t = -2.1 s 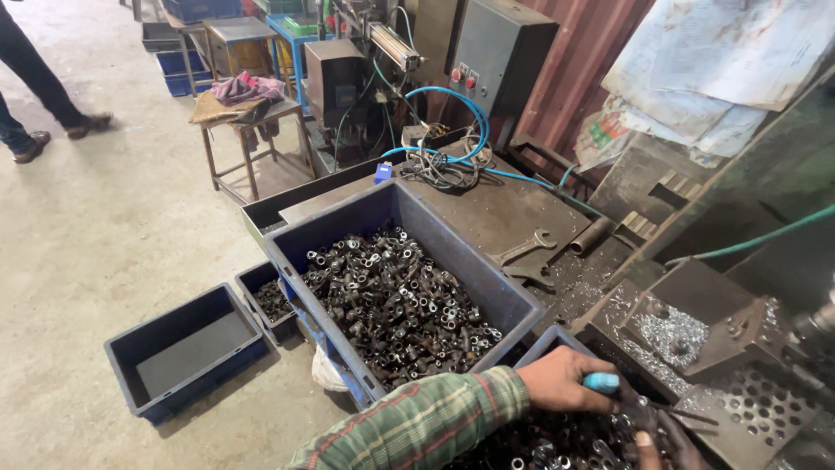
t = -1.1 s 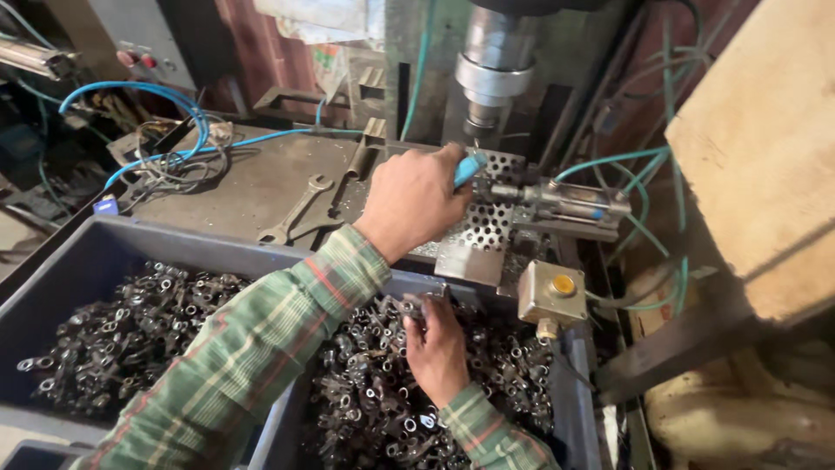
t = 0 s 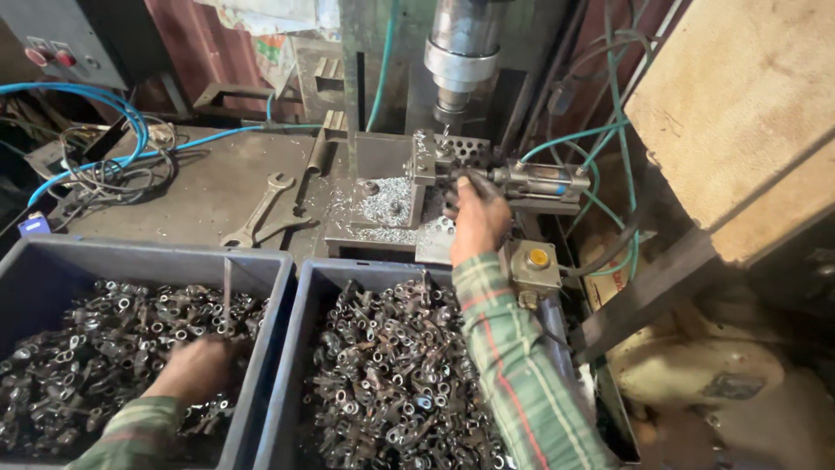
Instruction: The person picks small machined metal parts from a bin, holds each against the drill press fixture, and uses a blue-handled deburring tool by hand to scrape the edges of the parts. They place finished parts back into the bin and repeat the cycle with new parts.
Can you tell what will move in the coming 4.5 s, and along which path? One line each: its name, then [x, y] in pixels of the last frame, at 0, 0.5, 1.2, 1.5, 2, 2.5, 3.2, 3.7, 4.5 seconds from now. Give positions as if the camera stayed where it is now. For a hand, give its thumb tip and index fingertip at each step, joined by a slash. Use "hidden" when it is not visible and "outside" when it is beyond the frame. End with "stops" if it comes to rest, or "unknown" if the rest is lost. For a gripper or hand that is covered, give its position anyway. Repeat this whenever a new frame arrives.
blue-handled deburring tool: [227, 320] [241, 325] [237, 332] [193, 319] [325, 265] [335, 239] [350, 254] [352, 257] [354, 259]
small dark machined metal part: hidden hidden hidden hidden [382, 297] [427, 274] [416, 293] [398, 318] [398, 316]
left hand: [228, 359]/[248, 339] [238, 361]/[241, 358] [233, 367]/[229, 370] [231, 351]/[222, 339] [363, 306]/[354, 284] [363, 270]/[321, 203] [365, 271]/[354, 231] [366, 270]/[358, 236] [367, 271]/[365, 242]
right hand: [463, 180]/[465, 172] [450, 170]/[451, 167] [514, 264]/[539, 267] [479, 252]/[494, 248] [390, 322]/[394, 271] [421, 290]/[419, 265] [407, 305]/[417, 290] [384, 330]/[391, 309] [388, 324]/[391, 308]

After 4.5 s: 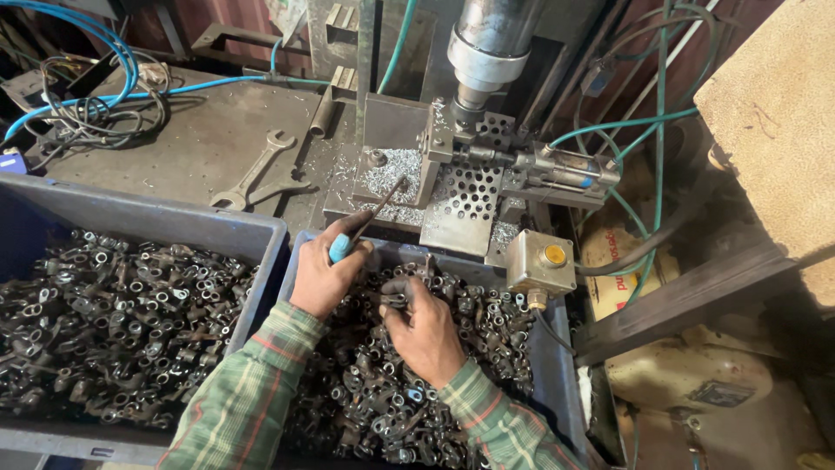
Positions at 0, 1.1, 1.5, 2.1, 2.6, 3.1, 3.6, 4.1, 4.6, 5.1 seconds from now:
blue-handled deburring tool: [354, 234] [331, 154] [461, 141] [443, 119] [296, 180] [210, 343] [205, 324] [209, 314] [210, 319] [170, 299]
small dark machined metal part: [395, 299] [389, 296] [389, 292] [387, 291] [428, 253] [481, 165] [475, 153] stops
left hand: [366, 248]/[366, 217] [344, 166]/[348, 156] [462, 158]/[446, 143] [447, 138]/[427, 136] [315, 202]/[318, 183] [194, 346]/[206, 339] [191, 352]/[208, 334] [193, 344]/[208, 336] [187, 349]/[203, 337] [197, 322]/[191, 315]
right hand: [383, 306]/[389, 289] [386, 300]/[386, 284] [381, 300]/[383, 285] [370, 299]/[371, 284] [434, 264]/[427, 247] [487, 158]/[490, 149] [473, 146]/[472, 141] [531, 268]/[548, 254] [383, 296]/[404, 278] [347, 336]/[357, 323]

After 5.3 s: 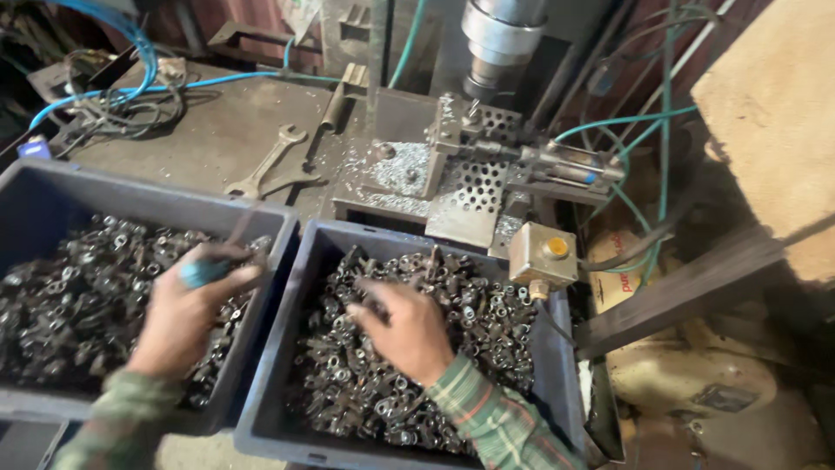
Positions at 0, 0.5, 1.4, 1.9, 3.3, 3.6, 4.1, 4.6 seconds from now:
blue-handled deburring tool: [222, 255] [374, 215] [326, 230] [329, 232] [424, 120] [475, 111] [432, 99] [238, 226]
small dark machined metal part: hidden [403, 241] [379, 299] [376, 300] [363, 297] [362, 297] [368, 286] [433, 243]
left hand: [252, 276]/[250, 263] [386, 249]/[380, 232] [315, 221]/[322, 224] [320, 221]/[330, 224] [449, 130]/[429, 118] [472, 122]/[456, 120] [449, 120]/[431, 121] [251, 243]/[243, 228]
right hand: [350, 311]/[357, 287] [405, 268]/[415, 229] [372, 305]/[373, 287] [370, 310]/[371, 291] [358, 307]/[359, 284] [356, 306]/[355, 283] [367, 299]/[360, 270] [424, 249]/[423, 235]

